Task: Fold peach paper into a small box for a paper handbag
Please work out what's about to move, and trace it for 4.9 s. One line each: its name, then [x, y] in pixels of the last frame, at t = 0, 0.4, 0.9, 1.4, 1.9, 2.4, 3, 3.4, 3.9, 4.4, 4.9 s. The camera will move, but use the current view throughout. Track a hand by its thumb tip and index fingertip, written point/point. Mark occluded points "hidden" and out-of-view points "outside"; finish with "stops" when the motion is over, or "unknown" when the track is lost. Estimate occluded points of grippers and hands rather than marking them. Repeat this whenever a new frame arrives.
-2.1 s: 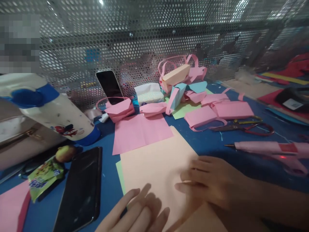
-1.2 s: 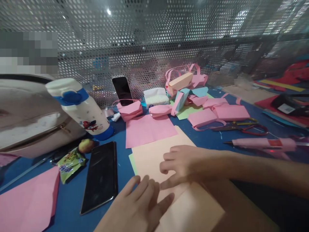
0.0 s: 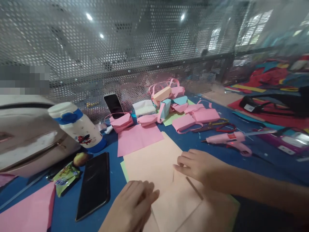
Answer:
folded peach paper box: [176, 205] [177, 204] [159, 182] [167, 202] [168, 198] [158, 205] [175, 173] [165, 177] [156, 160] stops
left hand: [146, 200]/[162, 192] [157, 184]/[160, 182] [144, 167]/[150, 165] [151, 205]/[163, 188] [158, 196]/[153, 198] [161, 203]/[163, 183] [188, 196]/[179, 179] [159, 188]/[163, 188] [148, 168]/[146, 157] [144, 165]/[135, 147] [146, 170]/[138, 150]
right hand: [187, 173]/[175, 169] [181, 175]/[171, 171] [170, 153]/[159, 154] [180, 174]/[167, 175] [182, 172]/[172, 172] [173, 190]/[163, 173] [187, 180]/[175, 155] [193, 201]/[177, 171] [169, 161]/[175, 162] [168, 155]/[175, 158] [172, 156]/[174, 150]

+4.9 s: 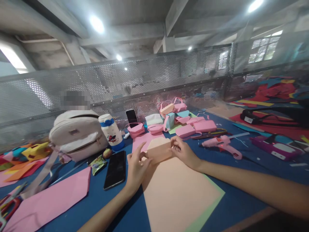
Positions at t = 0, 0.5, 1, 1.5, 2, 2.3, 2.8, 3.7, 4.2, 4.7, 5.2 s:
left hand: [151, 157]/[147, 143] [153, 156]/[143, 140] [153, 159]/[156, 152] [152, 159]/[155, 154] [154, 158]/[155, 157] [155, 158]/[156, 159] [158, 158]/[158, 162] [154, 158]/[153, 163] [154, 158]/[152, 165] [153, 158]/[153, 159] [151, 154]/[149, 150]
right hand: [169, 149]/[171, 145] [166, 153]/[165, 153] [166, 153]/[164, 150] [167, 153]/[164, 150] [165, 153]/[164, 154] [165, 151]/[165, 155] [160, 156]/[161, 158] [165, 152]/[165, 156] [168, 150]/[168, 155] [169, 149]/[168, 152] [172, 147]/[169, 145]

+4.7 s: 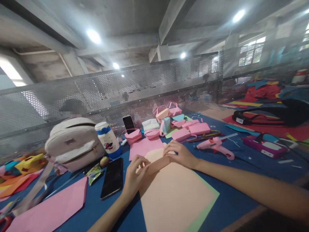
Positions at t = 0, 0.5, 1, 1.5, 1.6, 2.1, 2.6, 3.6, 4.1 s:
left hand: [149, 163]/[149, 165] [147, 160]/[146, 155] [153, 172]/[148, 155] [154, 173]/[155, 154] [154, 173]/[156, 155] [156, 175]/[155, 153] [157, 175]/[160, 157] [151, 166]/[156, 160] [153, 169]/[158, 161]
right hand: [164, 154]/[163, 156] [168, 151]/[165, 150] [167, 149]/[165, 149] [166, 153]/[160, 149] [165, 153]/[160, 148] [163, 159]/[157, 148] [162, 165]/[157, 147] [163, 160]/[155, 154] [161, 161]/[158, 162]

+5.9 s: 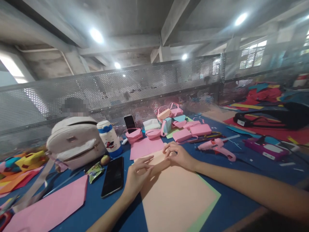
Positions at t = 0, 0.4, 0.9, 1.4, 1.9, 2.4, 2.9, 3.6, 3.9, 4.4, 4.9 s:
folded peach paper box: [159, 164] [158, 163] [159, 161] [161, 161] [160, 162] [167, 162] [169, 141] [163, 137] stops
left hand: [152, 165]/[155, 169] [152, 165]/[154, 170] [148, 165]/[154, 155] [157, 174]/[161, 156] [152, 170]/[158, 156] [150, 168]/[152, 156] [155, 144]/[156, 139] [143, 157]/[146, 151] [144, 156]/[149, 152] [146, 154]/[150, 150] [149, 155]/[151, 153]
right hand: [163, 158]/[166, 160] [164, 156]/[167, 158] [167, 151]/[161, 148] [164, 160]/[158, 146] [164, 162]/[156, 152] [170, 155]/[162, 146] [165, 184]/[158, 180] [162, 175]/[154, 165] [155, 164]/[151, 152] [155, 156]/[153, 147] [155, 156]/[153, 147]

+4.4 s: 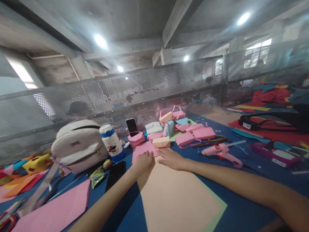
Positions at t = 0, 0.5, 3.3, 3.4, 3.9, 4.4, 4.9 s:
creased pink paper sheet: [146, 151] [146, 151] [167, 173] [170, 179] [165, 192] [166, 195] [166, 198]
left hand: [148, 159]/[152, 155] [151, 159]/[153, 157] [169, 202]/[180, 200] [160, 183]/[168, 184] [146, 171]/[145, 176] [120, 165]/[123, 166] [129, 160]/[136, 157]
right hand: [157, 161]/[155, 152] [157, 161]/[155, 151] [195, 191]/[174, 185] [196, 192]/[174, 187] [199, 190]/[175, 188] stops

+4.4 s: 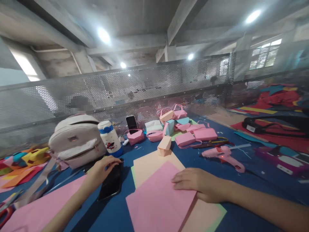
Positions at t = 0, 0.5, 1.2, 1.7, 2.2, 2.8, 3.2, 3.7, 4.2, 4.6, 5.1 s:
folded peach paper box: [165, 146] [165, 146] [149, 147] [144, 147] stops
creased pink paper sheet: [161, 202] [161, 203] [164, 195] [172, 197] [177, 207] [176, 203] [169, 174] [168, 183] [166, 173] [164, 172] [185, 208]
left hand: [117, 163]/[120, 164] [127, 158]/[134, 156] [141, 151]/[143, 142] [148, 177]/[144, 171] [146, 187]/[143, 183] [155, 174]/[153, 177] [145, 158]/[145, 158] [157, 211]/[162, 211] [161, 189]/[159, 194] [154, 188]/[155, 192] [151, 174]/[151, 177]
right hand: [200, 194]/[172, 190] [199, 193]/[172, 191] [201, 187]/[176, 186] [186, 187]/[177, 181] [173, 171]/[171, 171] [173, 163]/[171, 166] [173, 147]/[172, 150] [192, 200]/[191, 202] [182, 185]/[185, 188] [186, 183]/[189, 187] [183, 159]/[181, 164]

